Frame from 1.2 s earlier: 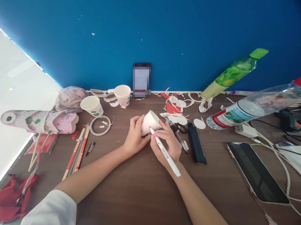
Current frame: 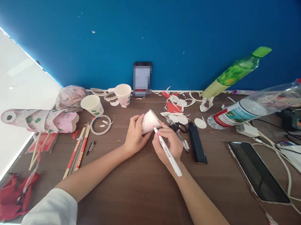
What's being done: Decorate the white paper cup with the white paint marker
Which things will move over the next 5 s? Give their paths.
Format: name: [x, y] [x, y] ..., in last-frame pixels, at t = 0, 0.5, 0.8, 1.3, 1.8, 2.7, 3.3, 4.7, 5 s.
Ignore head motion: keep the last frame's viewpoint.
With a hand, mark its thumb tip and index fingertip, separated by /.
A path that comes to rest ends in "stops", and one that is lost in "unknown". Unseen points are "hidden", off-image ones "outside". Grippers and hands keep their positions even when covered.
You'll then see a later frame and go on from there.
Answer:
white paper cup with green and pink pattern: [150, 122] [150, 122] [150, 122] [150, 122] [150, 122] [146, 117] [140, 112] [147, 116] [146, 116]
white paint marker: [168, 152] [173, 154] [170, 152] [171, 153] [170, 152] [163, 139] [159, 125] [178, 119] [178, 119]
left hand: [149, 130]/[145, 114] [151, 131]/[145, 114] [151, 131]/[145, 114] [151, 131]/[145, 114] [151, 132]/[145, 114] [142, 119]/[142, 114] [139, 114]/[141, 111] [151, 119]/[146, 113] [151, 119]/[146, 113]
right hand: [156, 134]/[156, 136] [159, 135]/[160, 138] [157, 134]/[158, 136] [159, 134]/[159, 138] [157, 134]/[157, 136] [152, 130]/[156, 121] [150, 118]/[152, 110] [163, 112]/[165, 117] [164, 112]/[165, 116]

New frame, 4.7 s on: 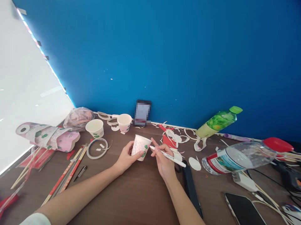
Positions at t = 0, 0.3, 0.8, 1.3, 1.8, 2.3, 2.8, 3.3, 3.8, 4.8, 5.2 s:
white paper cup with green and pink pattern: [141, 147] [141, 147] [140, 147] [140, 147] [140, 146] [140, 147] [137, 141] stops
white paint marker: [168, 156] [168, 156] [169, 157] [168, 157] [172, 156] [169, 160] [163, 160] [162, 166] [162, 165] [160, 169] [159, 169]
left hand: [144, 151]/[141, 144] [144, 151]/[141, 144] [142, 149]/[141, 145] [143, 150]/[141, 145] [136, 144]/[138, 145] [135, 142]/[141, 146] [135, 140]/[138, 141] [138, 144]/[135, 140] [138, 145]/[134, 141] [141, 148]/[137, 140] [141, 149]/[136, 141]
right hand: [155, 147]/[157, 151] [156, 147]/[157, 151] [156, 146]/[158, 150] [155, 147]/[157, 151] [159, 146]/[160, 146] [155, 148]/[156, 150] [150, 151]/[152, 151] [145, 154]/[150, 158] [145, 155]/[150, 158] [143, 158]/[147, 161] [143, 158]/[146, 161]

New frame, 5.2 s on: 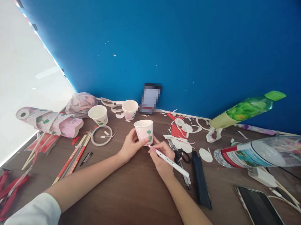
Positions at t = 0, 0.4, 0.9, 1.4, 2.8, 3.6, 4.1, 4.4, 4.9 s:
white paper cup with green and pink pattern: [144, 131] [144, 131] [143, 132] [138, 132] [139, 133] stops
white paint marker: [169, 161] [170, 161] [173, 158] [164, 166] [167, 165] [163, 167] [165, 167] [166, 167] [170, 168]
right hand: [150, 147]/[154, 151] [151, 147]/[155, 151] [156, 144]/[157, 148] [149, 150]/[150, 150] [150, 149]/[152, 152] [149, 151]/[149, 154] [150, 150]/[151, 153] [150, 151]/[151, 153] [153, 150]/[153, 152]

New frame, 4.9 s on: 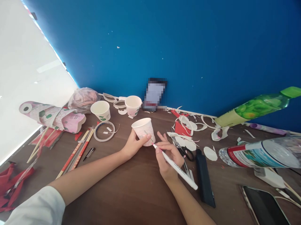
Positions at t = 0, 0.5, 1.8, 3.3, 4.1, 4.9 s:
white paint marker: [175, 166] [169, 167] [168, 165] [166, 166] [175, 167] [165, 166]
left hand: [150, 134]/[144, 127] [144, 129]/[140, 122] [145, 130]/[140, 124] [149, 131]/[140, 126] [147, 133]/[140, 126] [145, 131]/[138, 123]
right hand: [157, 147]/[158, 150] [152, 149]/[153, 151] [151, 148]/[153, 151] [152, 148]/[152, 152] [159, 148]/[156, 150] [150, 149]/[150, 151]

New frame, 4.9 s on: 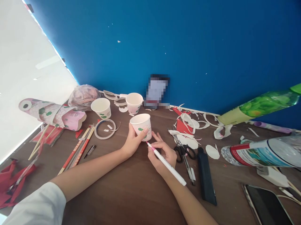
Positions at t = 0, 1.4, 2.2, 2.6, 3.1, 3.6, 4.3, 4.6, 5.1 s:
left hand: [146, 129]/[139, 120] [148, 129]/[140, 121] [151, 131]/[141, 122] [152, 131]/[140, 122] [152, 132]/[141, 122] [149, 131]/[143, 122] stops

